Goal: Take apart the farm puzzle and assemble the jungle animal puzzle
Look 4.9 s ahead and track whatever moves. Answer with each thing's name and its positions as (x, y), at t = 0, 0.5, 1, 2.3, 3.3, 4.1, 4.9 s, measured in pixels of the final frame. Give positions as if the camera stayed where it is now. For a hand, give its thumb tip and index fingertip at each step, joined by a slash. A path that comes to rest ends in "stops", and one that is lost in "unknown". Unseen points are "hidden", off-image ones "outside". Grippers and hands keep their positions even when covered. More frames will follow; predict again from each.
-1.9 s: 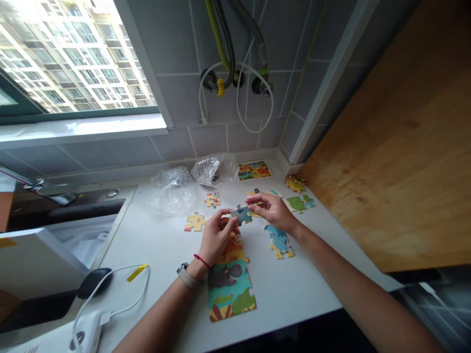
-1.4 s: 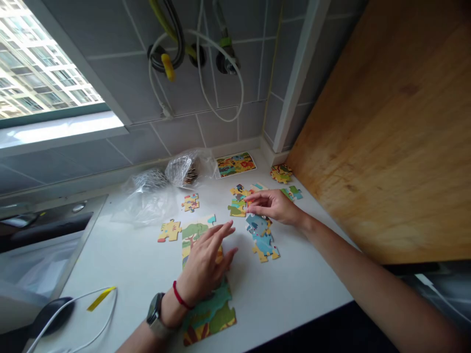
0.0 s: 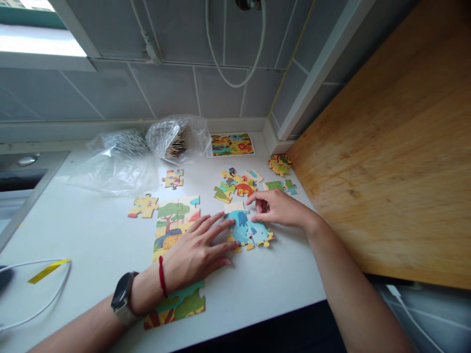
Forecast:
blue elephant head puzzle piece: (260, 234) (258, 236) (259, 236) (258, 239) (257, 244) (253, 254) (253, 256)
blue elephant body puzzle section: (238, 226) (238, 227) (238, 226) (237, 232) (236, 235) (232, 241) (232, 246)
green foliage puzzle piece: (275, 186) (275, 186) (275, 186) (278, 187) (244, 199) (248, 199) (248, 199)
orange lion puzzle piece: (245, 189) (245, 189) (245, 189) (245, 189) (242, 181) (245, 170) (245, 170)
left hand: (229, 259)/(239, 245) (229, 259)/(238, 246) (229, 260)/(238, 246) (227, 258)/(232, 250) (232, 276)/(241, 245) (230, 266)/(234, 253) (226, 257)/(232, 255)
right hand: (251, 219)/(246, 208) (250, 237)/(253, 218) (251, 235)/(252, 220) (271, 193)/(278, 182) (245, 189)/(252, 188) (256, 179)/(260, 184) (278, 193)/(282, 180)

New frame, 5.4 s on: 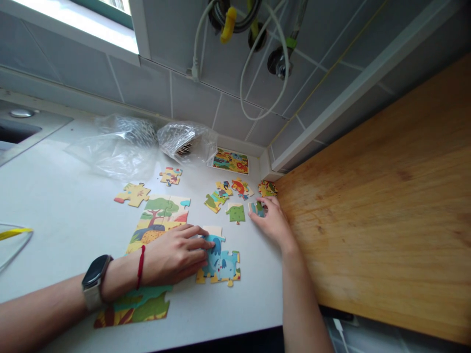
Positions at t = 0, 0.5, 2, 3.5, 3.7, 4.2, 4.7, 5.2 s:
bush and blue cloud puzzle piece: (258, 209) (254, 208) (238, 242) (231, 240) stops
left hand: (204, 260)/(207, 264) (205, 260)/(208, 263) (204, 261)/(207, 262) (206, 270)/(217, 261) (206, 270)/(217, 261) (206, 269)/(216, 261) (206, 269)/(215, 259) (205, 268)/(214, 253)
right hand: (250, 211)/(253, 201) (248, 203)/(250, 199) (236, 233)/(233, 231) (223, 246)/(231, 231) (223, 247)/(230, 234) (224, 245)/(231, 237) (228, 223)/(233, 223) (238, 211)/(238, 203)

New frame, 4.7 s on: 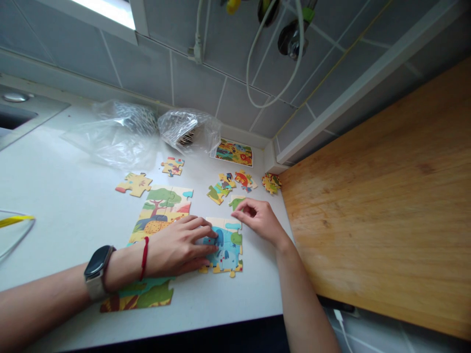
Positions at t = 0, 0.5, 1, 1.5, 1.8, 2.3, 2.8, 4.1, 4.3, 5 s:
blue elephant head puzzle piece: (232, 258) (232, 258) (232, 258) (231, 252) (225, 234) (218, 224) (216, 222) stops
blue elephant body puzzle section: (216, 243) (216, 243) (216, 243) (214, 241) (210, 226) (204, 215) (201, 213) stops
green foliage puzzle piece: (236, 203) (238, 206) (241, 204) (243, 200) stops
bush and blue cloud puzzle piece: (233, 232) (233, 232) (233, 232) (232, 225) hidden hidden hidden hidden hidden (221, 199)
left hand: (209, 260)/(219, 251) (209, 259)/(217, 244) (210, 271)/(219, 234) (204, 265)/(218, 231) (205, 248)/(214, 209) (183, 203)/(189, 200) (182, 203)/(188, 201) (173, 201)/(189, 191) (174, 201)/(190, 192) (177, 201)/(189, 195)
right hand: (232, 215)/(236, 216) (241, 203)/(241, 195) (241, 209)/(240, 195) (224, 226)/(222, 211) (217, 255)/(210, 210) (209, 239)/(204, 210) (206, 236)/(199, 210) (197, 238)/(193, 211) (197, 234)/(192, 216) (196, 234)/(194, 223)

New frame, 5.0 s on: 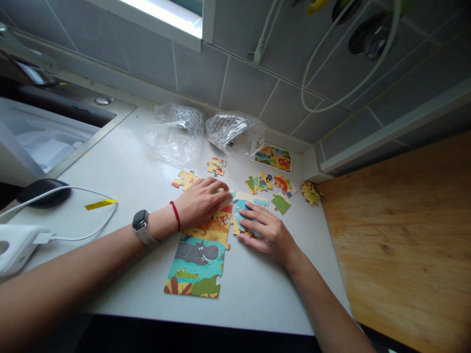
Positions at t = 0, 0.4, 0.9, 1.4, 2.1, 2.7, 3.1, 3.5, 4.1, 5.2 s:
blue elephant head puzzle piece: (253, 227) (252, 228) (255, 227) (263, 229) (267, 230) (267, 230) (267, 230) (267, 230) hidden hidden
blue elephant body puzzle section: (239, 214) (239, 213) (239, 214) (248, 216) stops
bush and blue cloud puzzle piece: (261, 203) (262, 203) (261, 203) (265, 204) (268, 209) (268, 209) (268, 209) (268, 209) hidden hidden
cream, pink and blue puzzle piece: (291, 190) (291, 190) (291, 190) (291, 190) (291, 190) (291, 190) (297, 191) (304, 192) (266, 219) (245, 235)
orange lion puzzle piece: (282, 183) (282, 183) (282, 183) (282, 183) (282, 183) (282, 183) (282, 183) (292, 184) (292, 193) (292, 193)
left hand: (223, 201)/(233, 197) (223, 201)/(231, 198) (229, 221)/(234, 193) (218, 184)/(226, 176) (212, 179)/(215, 172) (210, 170)/(220, 165) (207, 165)/(215, 165) (211, 169)/(217, 170) (228, 207)/(231, 200) (233, 242)/(245, 223)
right hand: (240, 235)/(238, 225) (241, 235)/(238, 225) (245, 237)/(240, 221) (254, 234)/(250, 221) (318, 189)/(312, 187) (308, 196)/(310, 185) (293, 194)/(300, 184) (298, 194)/(304, 183) (268, 219)/(275, 220) (258, 208)/(250, 202)

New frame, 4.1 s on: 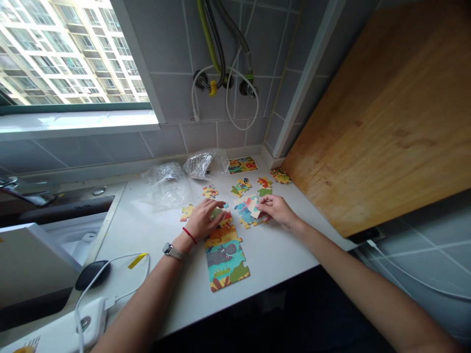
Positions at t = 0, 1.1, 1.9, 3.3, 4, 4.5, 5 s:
cream, pink and blue puzzle piece: (254, 207) (247, 225) (239, 213) (232, 205) stops
left hand: (225, 212)/(226, 207) (242, 234)/(243, 218) (233, 212)/(235, 208) (232, 213)/(230, 199) (231, 217)/(232, 205) (230, 213)/(227, 206) (230, 213)/(228, 207)
right hand: (254, 205)/(260, 204) (246, 203)/(239, 202) (246, 210)/(238, 199) (244, 206)/(243, 203) (250, 215)/(242, 204) (247, 213)/(239, 208) (240, 211)/(234, 205)

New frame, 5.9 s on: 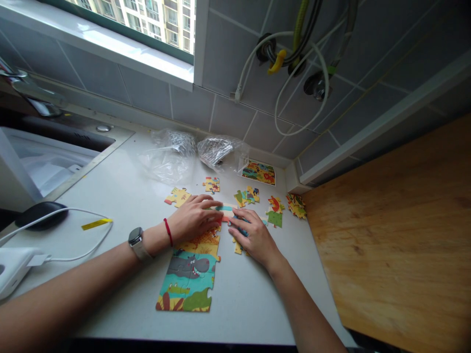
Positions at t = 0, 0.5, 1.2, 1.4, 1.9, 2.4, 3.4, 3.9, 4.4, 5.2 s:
blue elephant body puzzle section: (241, 237) (244, 232) (248, 231) (249, 235) (249, 235) (247, 234) (243, 229) stops
left hand: (219, 222)/(224, 217) (219, 224)/(224, 217) (219, 223)/(226, 211) (218, 225)/(224, 217) (217, 225)/(224, 216) (218, 226)/(225, 219) (219, 231)/(225, 216) (219, 232)/(225, 205) (215, 213)/(223, 206) (212, 211)/(217, 224)
right hand: (230, 228)/(225, 219) (236, 230)/(233, 210) (243, 226)/(244, 209) (248, 228)/(248, 211) (245, 257)/(242, 220) (244, 257)/(240, 220) (269, 210)/(262, 203) (252, 217)/(243, 205) (315, 203)/(300, 205) (306, 205)/(298, 212)

